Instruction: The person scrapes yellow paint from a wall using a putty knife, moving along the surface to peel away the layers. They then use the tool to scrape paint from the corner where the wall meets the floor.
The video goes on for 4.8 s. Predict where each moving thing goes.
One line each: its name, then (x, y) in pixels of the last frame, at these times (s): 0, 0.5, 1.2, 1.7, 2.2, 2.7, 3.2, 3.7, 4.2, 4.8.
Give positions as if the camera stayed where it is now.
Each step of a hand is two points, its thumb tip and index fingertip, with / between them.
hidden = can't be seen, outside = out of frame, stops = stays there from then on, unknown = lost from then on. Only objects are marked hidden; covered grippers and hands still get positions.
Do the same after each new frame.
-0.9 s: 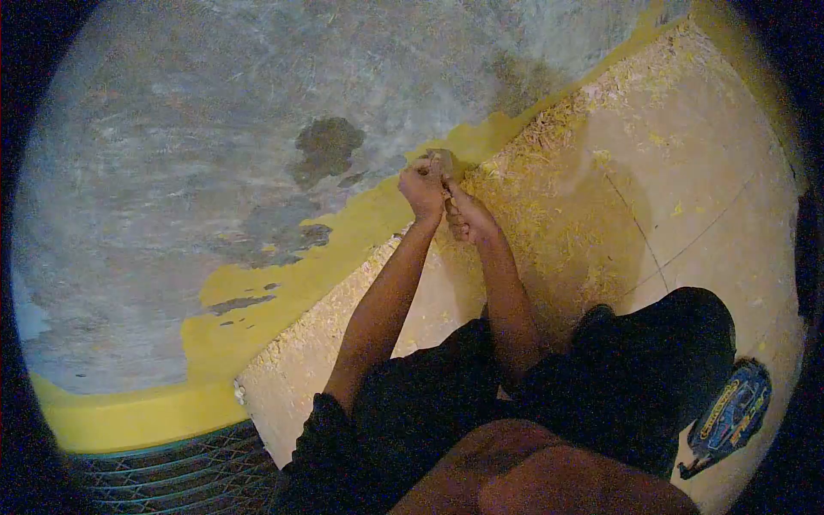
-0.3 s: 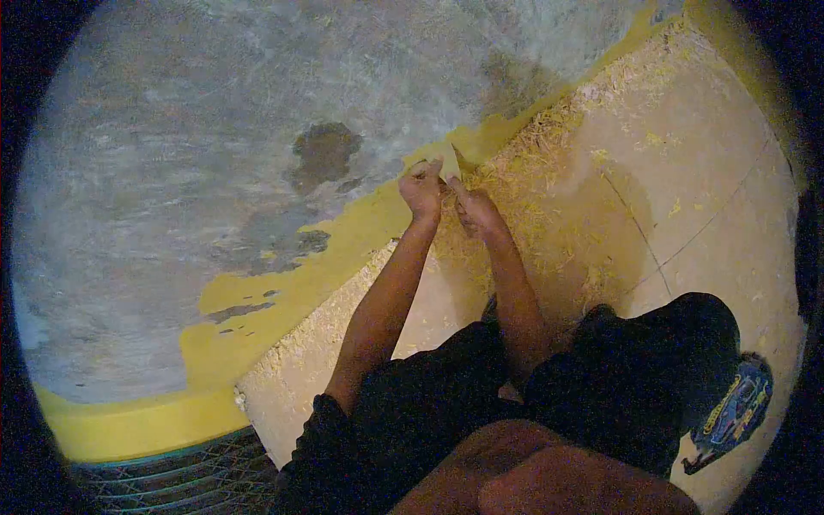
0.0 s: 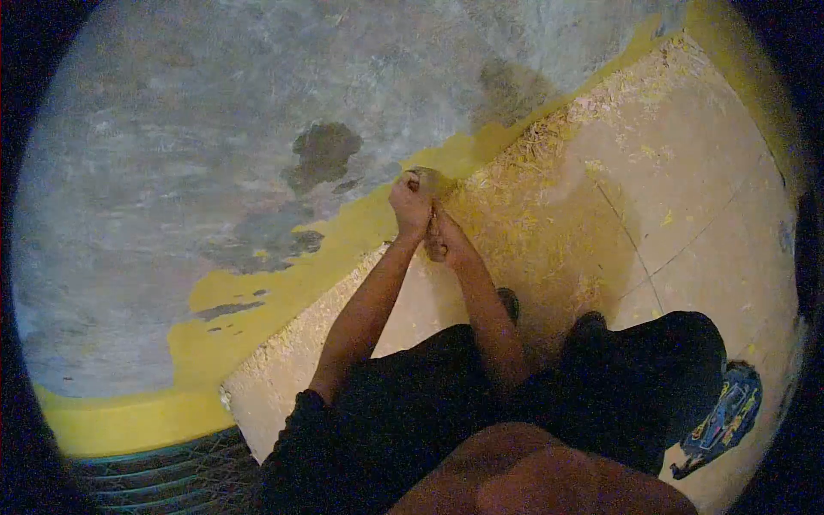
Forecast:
metal putty knife: (433, 196) (443, 190) (446, 183) (452, 181) (457, 175) (470, 162) (467, 166) (449, 179) (461, 163) (455, 157)
left hand: (426, 174)/(423, 187) (436, 175)/(432, 185) (433, 169)/(433, 185) (437, 168)/(441, 174) (438, 165)/(443, 175) (447, 158)/(458, 158) (441, 164)/(451, 163) (428, 166)/(430, 180) (437, 161)/(443, 166) (439, 167)/(448, 160)
right hand: (437, 200)/(441, 230) (452, 207)/(441, 217) (452, 200)/(450, 206) (458, 193)/(460, 199) (464, 184)/(473, 185) (478, 170)/(491, 162) (473, 175)/(487, 172) (456, 189)/(462, 207) (467, 173)/(479, 173) (464, 160)/(478, 153)

